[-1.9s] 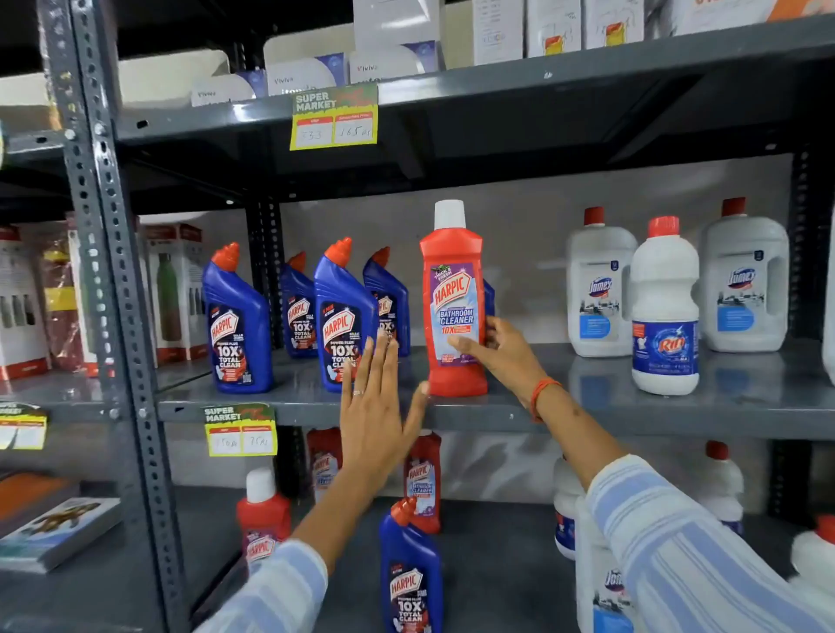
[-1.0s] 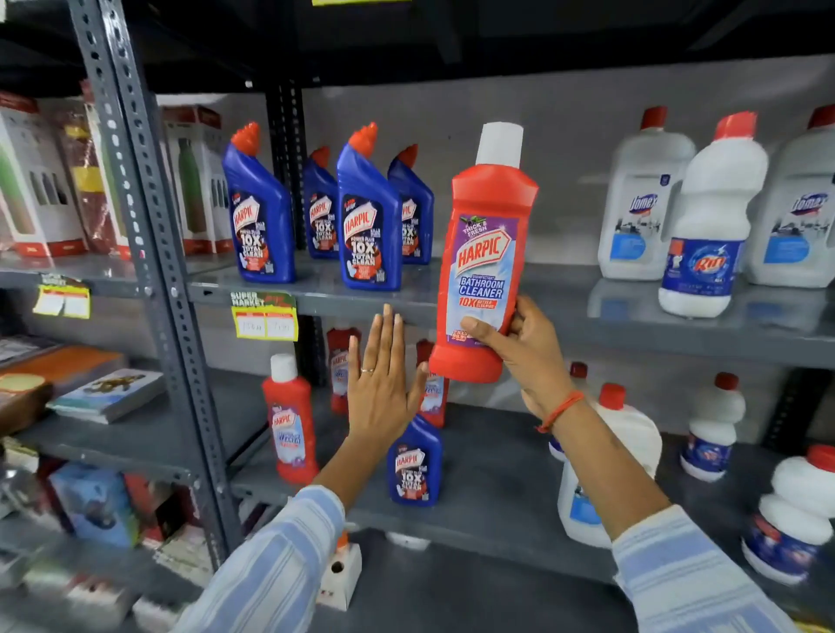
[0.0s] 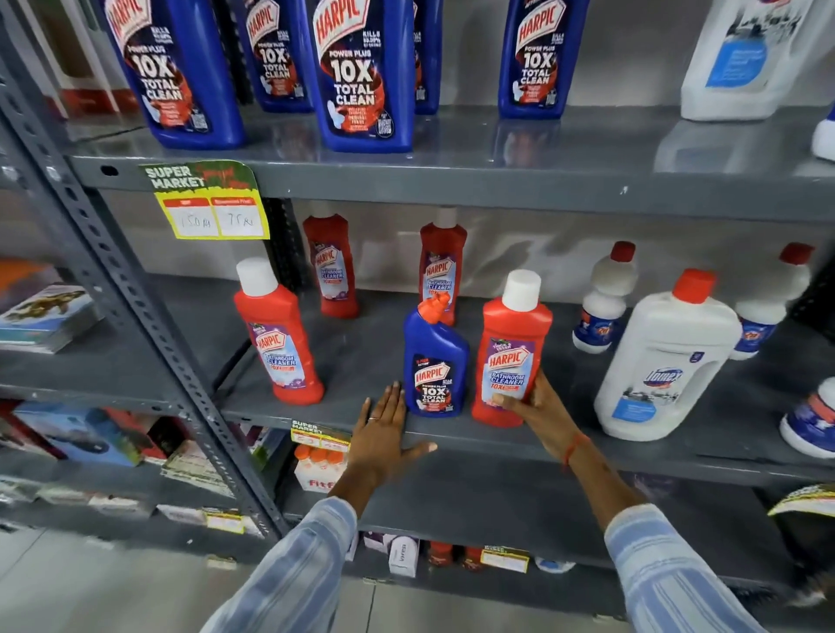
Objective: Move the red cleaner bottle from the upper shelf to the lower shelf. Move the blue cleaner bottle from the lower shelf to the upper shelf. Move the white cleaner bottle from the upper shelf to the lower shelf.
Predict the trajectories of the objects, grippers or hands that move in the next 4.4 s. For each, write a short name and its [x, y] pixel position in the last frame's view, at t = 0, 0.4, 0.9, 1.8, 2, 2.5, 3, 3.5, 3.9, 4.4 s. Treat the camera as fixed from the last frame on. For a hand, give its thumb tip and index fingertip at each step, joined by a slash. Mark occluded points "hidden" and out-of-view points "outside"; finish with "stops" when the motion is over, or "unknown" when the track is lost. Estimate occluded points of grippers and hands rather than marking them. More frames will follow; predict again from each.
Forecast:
blue Harpic toilet cleaner bottle: [434, 360] [434, 360] [432, 360] [426, 363] [439, 361] [578, 162] outside [589, 7] [587, 6] [566, 19]
white Rin bottle with red cap: [826, 133] [826, 133] [826, 133] [826, 133] [826, 133] [826, 133] [826, 133] [826, 133] [826, 133] outside
left hand: [434, 439]/[401, 385] [433, 439]/[402, 386] [402, 442]/[378, 388] [396, 447]/[379, 389] [392, 421]/[389, 371] [464, 195]/[423, 123] [539, 174]/[486, 107] [537, 178]/[485, 115] [585, 180]/[533, 93] outside/[756, 106]
right hand: [493, 406]/[503, 363] [446, 409]/[473, 379] [425, 398]/[458, 379] [417, 400]/[440, 379] [430, 395]/[456, 366] [557, 259]/[585, 202] [623, 34]/outside [588, 67]/[595, 42] [625, 56]/[640, 45] outside

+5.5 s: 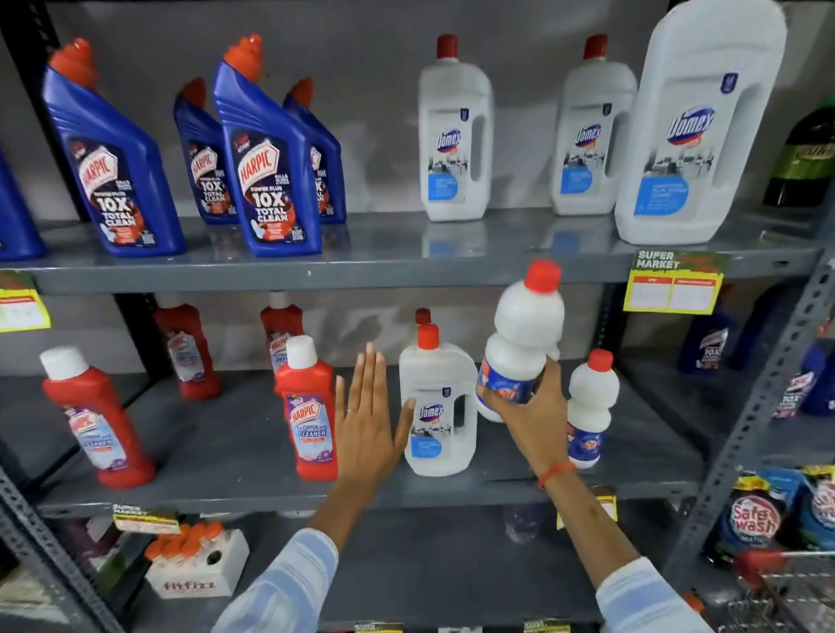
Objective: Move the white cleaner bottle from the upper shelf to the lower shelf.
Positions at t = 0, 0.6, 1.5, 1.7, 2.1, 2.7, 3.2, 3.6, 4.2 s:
white Rin bottle with red cap: [521, 342] [504, 408] stops
white Domex jug with red cap: [437, 402] [437, 402] [438, 395] [444, 403] [468, 350] [513, 106] [472, 123] [472, 123] [471, 147]
left hand: [408, 394]/[375, 351] [424, 503]/[393, 451] [413, 492]/[392, 453] [388, 462]/[380, 435] [375, 341]/[373, 296] [416, 250]/[382, 206] [416, 248]/[384, 205] [418, 249]/[384, 206] [423, 262]/[383, 215]
right hand: [479, 388]/[523, 352] [480, 447]/[516, 419] [398, 423]/[444, 395] [401, 432]/[450, 403] [409, 395]/[478, 338] [446, 142]/[525, 100] [423, 148]/[485, 109] [422, 149]/[491, 104] [447, 186]/[502, 156]

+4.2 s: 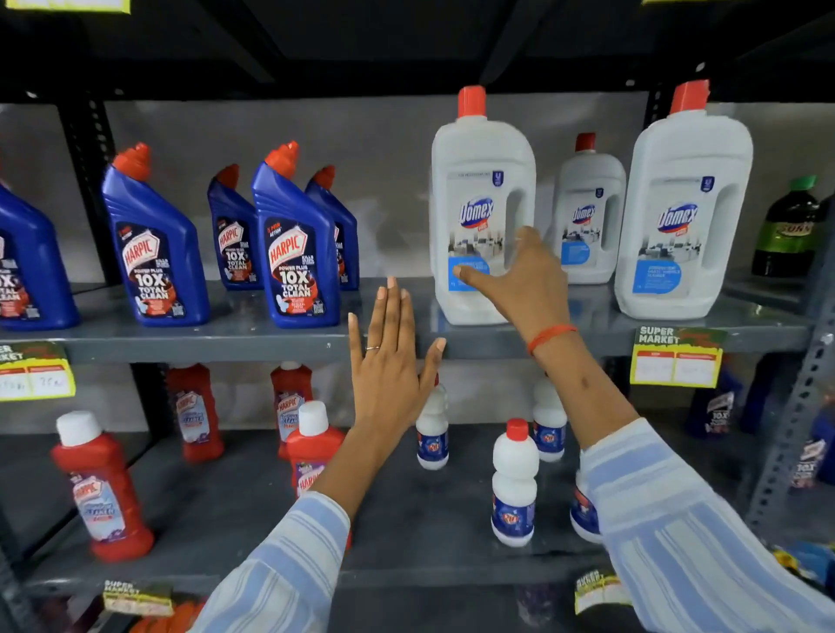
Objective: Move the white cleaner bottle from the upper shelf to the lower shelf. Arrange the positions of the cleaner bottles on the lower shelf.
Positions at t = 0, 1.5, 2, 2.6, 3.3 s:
red Harpic bathroom cleaner bottle: [311, 463] [311, 463] [311, 463] [315, 473] [245, 477]
white Rin bottle with red cap: [514, 483] [441, 485] stops
left hand: [437, 337]/[400, 292] [417, 588]/[390, 527] [408, 566]/[385, 506] [274, 577]/[241, 523] [232, 609]/[211, 533]
right hand: [460, 269]/[509, 242] [431, 544]/[450, 508] [436, 529]/[482, 482] [316, 553]/[341, 512] [238, 555]/[271, 518]

